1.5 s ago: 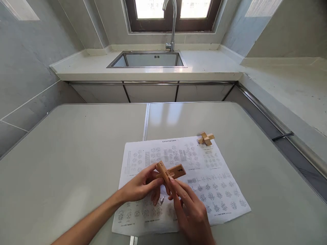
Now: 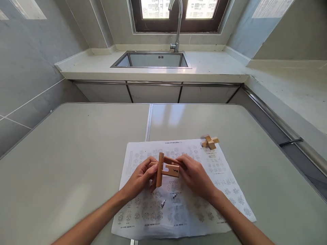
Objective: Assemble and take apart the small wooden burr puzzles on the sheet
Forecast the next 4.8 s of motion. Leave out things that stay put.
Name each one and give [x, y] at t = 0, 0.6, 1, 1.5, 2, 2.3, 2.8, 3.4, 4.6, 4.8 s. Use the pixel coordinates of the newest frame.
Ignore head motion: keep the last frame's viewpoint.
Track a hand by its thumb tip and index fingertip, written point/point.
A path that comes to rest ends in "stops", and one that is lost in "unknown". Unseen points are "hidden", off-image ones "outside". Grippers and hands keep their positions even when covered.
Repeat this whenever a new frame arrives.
dark wooden flat cross puzzle: [163, 170] [167, 176] [166, 173] [164, 177] [163, 179] [165, 187] [165, 193] [161, 185] [158, 186] [157, 185]
flat dark wooden puzzle slat: [172, 161] [179, 152] [191, 158] [188, 152] [179, 169] [173, 180] [172, 185] [167, 174] hidden hidden
left hand: [158, 164]/[158, 171] [163, 169]/[162, 175] [161, 167]/[163, 172] [160, 164]/[160, 172] [160, 165]/[160, 175] [164, 169]/[163, 177] [165, 173]/[165, 181] [158, 168]/[159, 174] [158, 170]/[160, 178] [158, 168]/[166, 171]
right hand: [177, 164]/[175, 167] [184, 155]/[179, 159] [189, 156]/[188, 160] [189, 151]/[179, 151] [182, 169]/[171, 175] [174, 183]/[165, 182] [172, 185]/[168, 182] [176, 171]/[169, 173] [169, 181]/[167, 182] [168, 180]/[167, 181]

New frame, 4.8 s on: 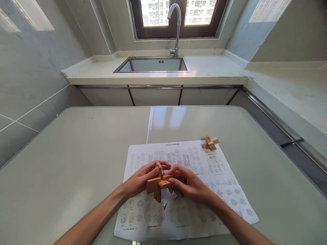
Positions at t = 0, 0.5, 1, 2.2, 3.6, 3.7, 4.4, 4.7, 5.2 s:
dark wooden flat cross puzzle: [158, 184] [160, 177] [157, 180] [164, 172] [192, 144] [194, 143] [197, 144] stops
left hand: [159, 168]/[167, 171] [157, 163]/[165, 165] [150, 161]/[161, 170] [170, 200]/[167, 157] [157, 160]/[159, 152] [155, 157]/[156, 151] [134, 141]/[135, 141] [136, 145]/[136, 143] [133, 146]/[134, 143]
right hand: [169, 179]/[168, 181] [171, 173]/[170, 175] [168, 177]/[168, 181] [170, 170]/[169, 175] [192, 149]/[194, 153] [194, 147]/[195, 152] [183, 158]/[184, 162] [173, 170]/[175, 173] [168, 174]/[171, 178]

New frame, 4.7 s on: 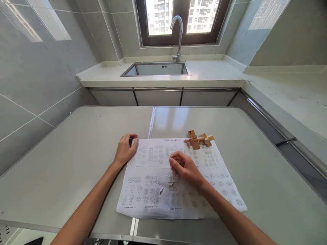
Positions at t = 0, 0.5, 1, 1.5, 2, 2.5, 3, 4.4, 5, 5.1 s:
light wooden block burr puzzle: [206, 140] [206, 140] [206, 140] [206, 140] [206, 140] [206, 140] [206, 140] [202, 136] [167, 148] [165, 147]
left hand: [138, 139]/[138, 137] [135, 140]/[137, 138] [135, 140]/[136, 138] [137, 140]/[137, 137] [138, 140]/[137, 136] [138, 141]/[135, 134] [132, 138]/[123, 127] [146, 140]/[135, 120] [172, 166]/[169, 127] [169, 163]/[168, 128]
right hand: [169, 159]/[171, 163] [165, 163]/[168, 168] [165, 165]/[167, 169] [166, 165]/[167, 169] [167, 164]/[169, 167] [175, 171]/[172, 176] [204, 142]/[206, 128] [208, 136]/[198, 130] [170, 151]/[165, 151] [170, 148]/[165, 149]

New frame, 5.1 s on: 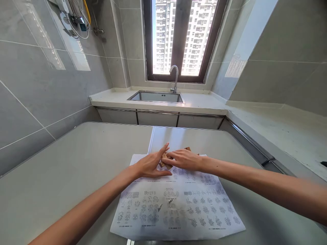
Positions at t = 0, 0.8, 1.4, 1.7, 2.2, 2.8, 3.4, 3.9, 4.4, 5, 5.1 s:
light wooden block burr puzzle: [167, 161] [160, 160] [159, 173] [156, 171] [154, 176] [159, 169] [161, 168] stops
left hand: [170, 176]/[169, 143] [163, 171]/[165, 153] [163, 188]/[165, 166] [162, 189]/[162, 162] [159, 194]/[159, 169] [162, 185]/[163, 164] [163, 180]/[165, 160] [164, 177]/[164, 159] [163, 180]/[164, 159] [162, 183]/[166, 163] [162, 182]/[164, 162]
right hand: [171, 162]/[166, 164] [163, 162]/[165, 163] [165, 175]/[166, 177] [161, 178]/[162, 176] [156, 178]/[158, 180] [161, 175]/[159, 177] [161, 172]/[160, 175] [162, 172]/[165, 175] [163, 172]/[164, 175] [163, 173]/[165, 182] [164, 171]/[162, 176]

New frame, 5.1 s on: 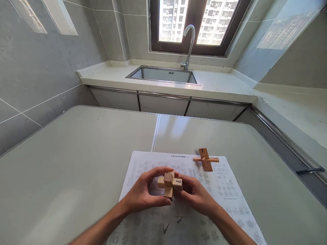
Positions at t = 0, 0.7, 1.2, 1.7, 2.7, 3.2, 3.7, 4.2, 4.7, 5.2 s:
light wooden block burr puzzle: [170, 184] [170, 181] [168, 179] [167, 179] [168, 182] [171, 188] [169, 187] [170, 192] [170, 190] [171, 188]
left hand: [171, 205]/[173, 172] [172, 194]/[173, 168] [175, 196]/[171, 168] [173, 192]/[169, 167] [174, 195]/[170, 168] [176, 204]/[174, 175] [175, 203]/[171, 174] [180, 220]/[169, 182] [180, 214]/[174, 180] [172, 191]/[172, 178]
right hand: [174, 188]/[169, 189] [177, 180]/[175, 181] [176, 182]/[175, 181] [177, 182]/[172, 174] [174, 184]/[174, 182] [177, 183]/[171, 181] [176, 186]/[172, 187] [172, 196]/[176, 194] [172, 197]/[177, 183] [167, 209]/[168, 175]

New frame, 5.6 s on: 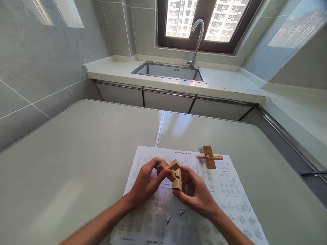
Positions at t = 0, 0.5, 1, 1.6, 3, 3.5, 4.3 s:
light wooden block burr puzzle: [172, 174] [166, 176] [170, 184] [175, 187] [169, 190] [169, 190] [169, 193]
left hand: [170, 169]/[168, 171] [166, 162]/[166, 165] [174, 175]/[170, 178] [172, 174]/[171, 184] [167, 176]/[159, 184] [168, 175]/[162, 180] [179, 212]/[181, 180]
right hand: [172, 191]/[173, 171] [169, 200]/[166, 178] [177, 183]/[173, 175] [184, 185]/[179, 181] [175, 182]/[174, 183] [175, 180]/[173, 180] [181, 172]/[177, 173]

